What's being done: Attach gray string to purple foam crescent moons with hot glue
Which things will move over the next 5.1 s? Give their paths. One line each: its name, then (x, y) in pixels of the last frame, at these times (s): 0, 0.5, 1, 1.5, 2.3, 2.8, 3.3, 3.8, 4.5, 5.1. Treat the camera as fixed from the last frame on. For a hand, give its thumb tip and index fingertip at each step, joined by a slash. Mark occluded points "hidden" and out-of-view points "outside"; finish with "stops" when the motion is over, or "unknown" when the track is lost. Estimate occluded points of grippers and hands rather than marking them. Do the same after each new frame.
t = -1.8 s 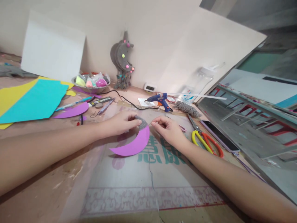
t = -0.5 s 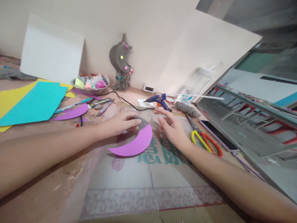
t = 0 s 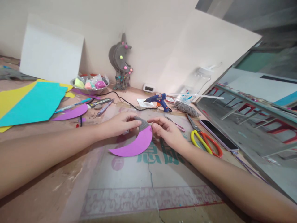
gray string strand: (151, 125) (149, 127) (148, 130) (147, 132) (159, 125) (157, 126) (156, 126) (154, 127) (150, 128) (156, 125)
right hand: (152, 125)/(148, 122) (151, 125)/(150, 127) (148, 128)/(149, 132) (147, 129)/(148, 133) (167, 112)/(155, 114) (162, 114)/(162, 122) (160, 116)/(161, 124) (155, 120)/(155, 118) (151, 127)/(151, 128) (163, 115)/(162, 113)

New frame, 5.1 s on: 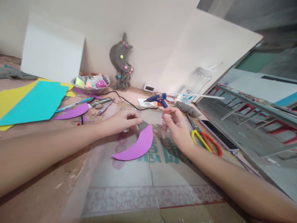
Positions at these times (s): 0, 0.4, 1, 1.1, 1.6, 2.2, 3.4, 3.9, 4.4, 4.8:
purple foam crescent with gray-wrapped tip: (143, 144) (144, 143) (141, 136) (141, 137) (142, 137) (151, 122) (152, 114) (153, 115) (152, 116) (148, 111)
blue hot glue gun: (159, 98) (159, 98) (159, 98) (159, 98) (159, 98) (159, 98) (159, 98) (159, 98) (163, 97) (179, 98)
left hand: (143, 121)/(136, 125) (143, 120)/(136, 124) (143, 115)/(137, 122) (144, 117)/(138, 122) (143, 115)/(138, 119) (145, 117)/(139, 127) (140, 113)/(134, 120) (141, 113)/(133, 120) (141, 112)/(132, 120) (136, 108)/(132, 117)
right hand: (163, 115)/(163, 113) (158, 121)/(158, 122) (149, 129)/(152, 136) (148, 129)/(152, 137) (149, 130)/(152, 134) (159, 128)/(157, 129) (161, 112)/(161, 114) (163, 106)/(165, 104) (159, 103)/(161, 103) (171, 105)/(169, 107)

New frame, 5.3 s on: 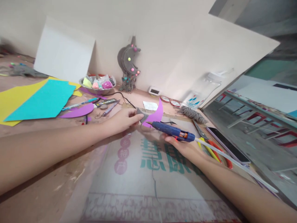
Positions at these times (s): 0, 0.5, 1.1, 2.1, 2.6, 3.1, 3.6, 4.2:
blue hot glue gun: (174, 131) (170, 134) (168, 134) (169, 133) (170, 131) (172, 130) (173, 128) (175, 126)
right hand: (164, 136)/(164, 136) (161, 138)/(167, 139) (159, 139)/(166, 140) (160, 137)/(164, 137) (161, 134)/(163, 132) (164, 133)/(164, 131) (164, 131)/(165, 132) (165, 129)/(167, 129)

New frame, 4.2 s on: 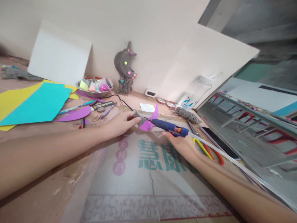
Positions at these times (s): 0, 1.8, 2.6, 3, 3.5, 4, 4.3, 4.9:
purple foam crescent with gray-wrapped tip: (151, 120) (153, 121) (153, 121) (153, 120) (151, 115) (152, 119) (151, 124) (150, 129)
blue hot glue gun: (169, 127) (186, 113) (166, 105) (161, 104) stops
gray string strand: hidden hidden (162, 132) (162, 132) (140, 126) (139, 132) (138, 136) (156, 123)
left hand: (142, 119)/(135, 125) (142, 118)/(133, 124) (142, 118)/(133, 125) (142, 117)/(133, 125) (139, 113)/(132, 122) (140, 117)/(133, 124) (139, 120)/(140, 117) (143, 126)/(146, 125)
right hand: (161, 130)/(163, 130) (180, 116)/(174, 123) unknown

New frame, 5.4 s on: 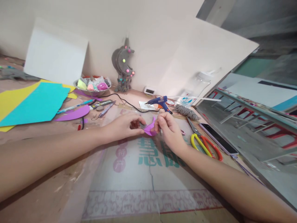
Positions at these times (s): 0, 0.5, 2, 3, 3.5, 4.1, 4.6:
purple foam crescent with gray-wrapped tip: (150, 129) (150, 128) (149, 131) (151, 135) (153, 138) (153, 138) (152, 141)
gray string strand: (155, 121) (157, 118) (151, 123) (159, 118) (154, 125) (150, 128) (157, 126)
left hand: (144, 132)/(146, 126) (142, 131)/(144, 129) (140, 123)/(144, 114) (143, 122)/(134, 126) (144, 123)/(136, 127) (143, 124)/(134, 127) (144, 126)/(135, 130)
right hand: (160, 117)/(159, 123) (159, 117)/(159, 123) (155, 121)/(155, 123) (166, 114)/(164, 113) (160, 118)/(155, 119) (153, 124)/(150, 127) (157, 118)/(158, 121)

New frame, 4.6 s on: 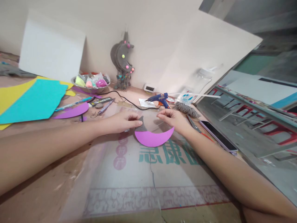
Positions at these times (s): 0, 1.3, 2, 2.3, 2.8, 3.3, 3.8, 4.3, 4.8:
gray string strand: (157, 123) (163, 124) (162, 124) (159, 124) (152, 129) (149, 129) (151, 125) (160, 125) (160, 125)
small pink thread snips: hidden (176, 125) (176, 125) (176, 125) (176, 125) (176, 125) (176, 125) (176, 125) (172, 112)
right hand: (157, 116)/(158, 118) (175, 108)/(175, 113) (183, 107)/(187, 109) (161, 119)/(163, 122) (156, 125)/(152, 127) (149, 129)/(150, 129) (153, 118)/(152, 121) (171, 117)/(172, 118) (178, 113)/(171, 112)

